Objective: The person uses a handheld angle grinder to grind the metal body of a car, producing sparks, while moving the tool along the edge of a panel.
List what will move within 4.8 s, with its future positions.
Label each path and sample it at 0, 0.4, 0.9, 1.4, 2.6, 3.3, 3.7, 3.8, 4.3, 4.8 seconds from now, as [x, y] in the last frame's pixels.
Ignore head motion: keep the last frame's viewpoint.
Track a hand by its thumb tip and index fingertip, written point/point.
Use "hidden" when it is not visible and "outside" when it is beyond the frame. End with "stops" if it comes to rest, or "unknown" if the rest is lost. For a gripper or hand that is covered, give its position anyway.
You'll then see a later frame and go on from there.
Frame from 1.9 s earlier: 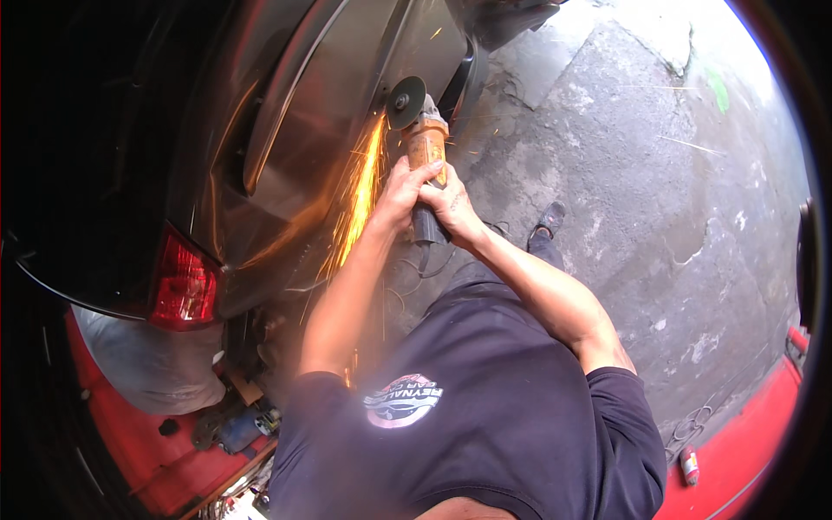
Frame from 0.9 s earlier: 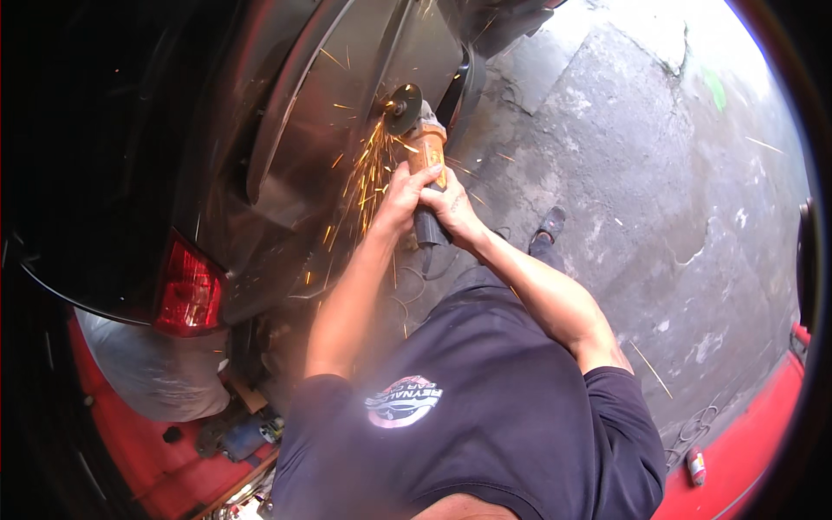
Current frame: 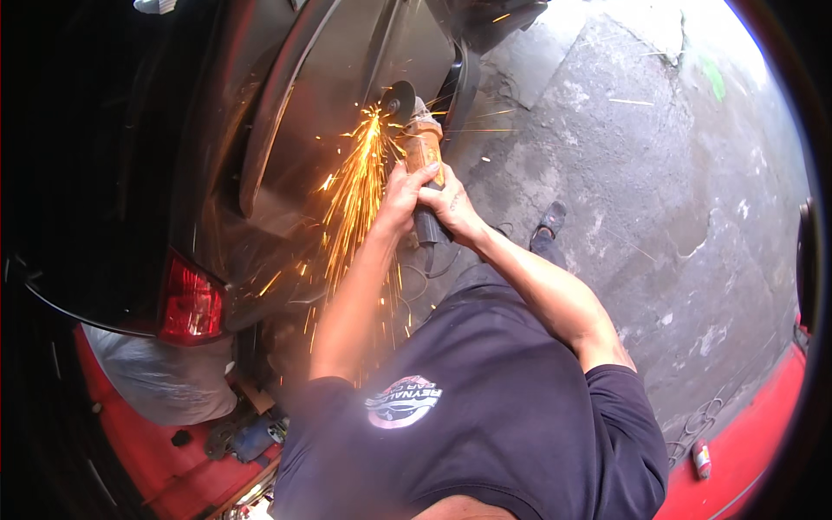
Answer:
orange angle grinder: [422, 151] [418, 155] [422, 146] [419, 149] [422, 138] [422, 140] [425, 128] [429, 128] [423, 136] [428, 123]
left hand: [435, 166]/[432, 158] [430, 169]/[427, 165] [434, 161]/[432, 155] [432, 163]/[428, 159] [435, 153]/[432, 148] [436, 153]/[431, 150] [439, 143]/[437, 139] [440, 145]/[437, 140] [436, 150]/[430, 148] [439, 138]/[434, 135]
right hand: [414, 190]/[422, 163] [411, 195]/[419, 167] [412, 186]/[418, 160] [413, 189]/[420, 164] [416, 175]/[423, 150] [418, 177]/[425, 152] [421, 165]/[429, 142] [422, 167]/[430, 143] [419, 174]/[427, 150] [421, 160]/[429, 138]

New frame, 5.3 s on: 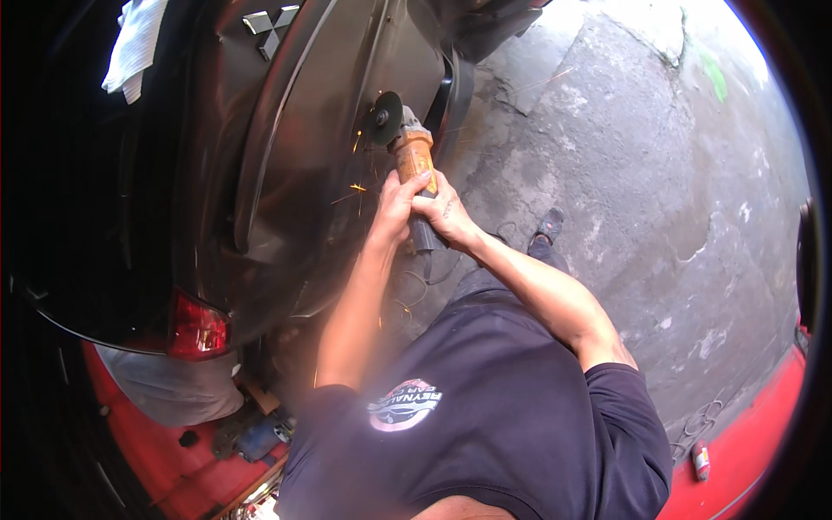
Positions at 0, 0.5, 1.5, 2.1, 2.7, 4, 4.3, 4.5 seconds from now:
orange angle grinder: [413, 157] [416, 147] [415, 151] [417, 139] [415, 144] [418, 133] [414, 141] [417, 133]
left hand: [425, 173]/[422, 167] [427, 164]/[425, 158] [425, 166]/[421, 161] [429, 153]/[426, 151] [427, 159]/[423, 154] [429, 146]/[428, 145] [425, 152]/[423, 151] [429, 145]/[425, 143]
right hand: [410, 200]/[419, 170] [410, 189]/[420, 160] [410, 193]/[419, 164] [413, 180]/[421, 153] [412, 186]/[420, 158] [413, 175]/[421, 151] [411, 180]/[420, 153] [414, 173]/[422, 148]

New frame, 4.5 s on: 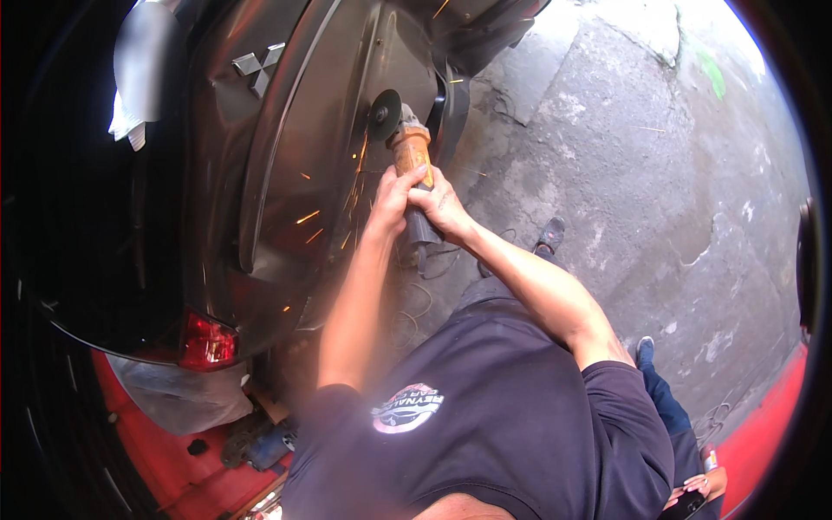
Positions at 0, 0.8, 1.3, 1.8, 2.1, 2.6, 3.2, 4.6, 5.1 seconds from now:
orange angle grinder: [411, 153] [411, 152] [411, 148] [413, 148] [413, 141] [413, 141] [412, 144] [414, 131] [412, 135]
left hand: [422, 165]/[420, 163] [421, 164]/[422, 163] [421, 161]/[422, 160] [423, 160]/[423, 159] [425, 154]/[423, 152] [425, 156]/[424, 152] [423, 155]/[424, 156] [425, 143]/[427, 142] [424, 145]/[425, 146]
right hand: [408, 193]/[417, 167] [407, 191]/[416, 165] [408, 189]/[417, 163] [410, 187]/[417, 163] [411, 180]/[419, 155] [410, 179]/[417, 155] [408, 182]/[417, 159] [410, 168]/[419, 147] [410, 172]/[419, 149]

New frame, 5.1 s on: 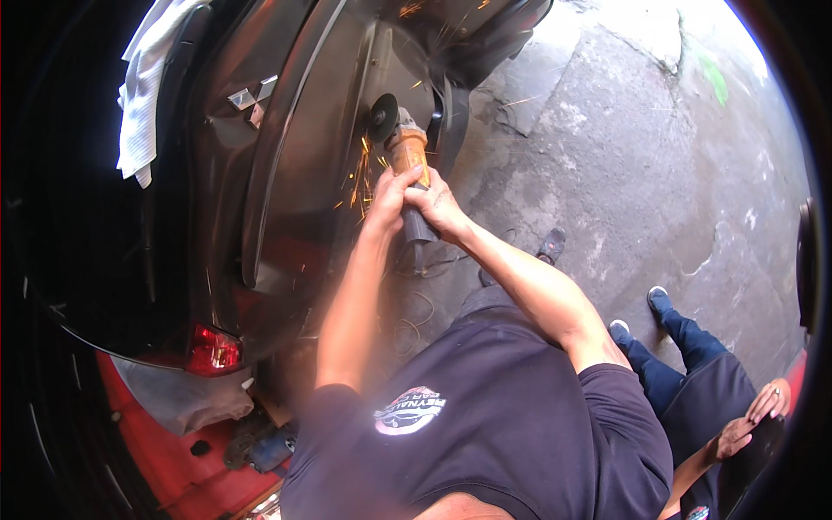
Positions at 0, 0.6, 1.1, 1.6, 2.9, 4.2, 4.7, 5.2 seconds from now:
orange angle grinder: [407, 155] [405, 157] [412, 141] [409, 149] [413, 136] [408, 143] [415, 132] [412, 134]
left hand: [417, 165]/[420, 165] [417, 166]/[419, 167] [422, 154]/[422, 153] [419, 160]/[421, 160] [424, 147]/[423, 147] [418, 155]/[420, 156] [426, 143]/[424, 142] [424, 143]/[425, 146]
right hand: [404, 192]/[415, 167] [404, 193]/[412, 170] [407, 176]/[413, 157] [405, 186]/[415, 163] [408, 170]/[414, 152] [405, 180]/[411, 159] [410, 164]/[415, 146] [410, 168]/[417, 152]

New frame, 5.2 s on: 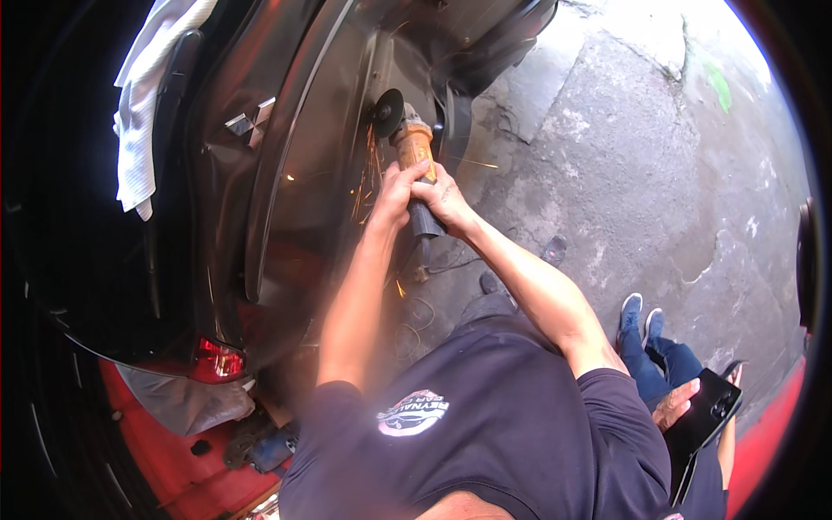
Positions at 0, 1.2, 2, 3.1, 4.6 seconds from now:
orange angle grinder: [413, 149] [416, 140] [414, 140] [416, 138] [419, 132]
left hand: [425, 160]/[426, 161] [426, 149]/[428, 150] [426, 150]/[428, 150] [427, 148]/[428, 148] [430, 141]/[431, 143]
right hand: [411, 185]/[418, 166] [412, 174]/[418, 156] [410, 173]/[417, 155] [411, 170]/[417, 154] [413, 164]/[419, 149]

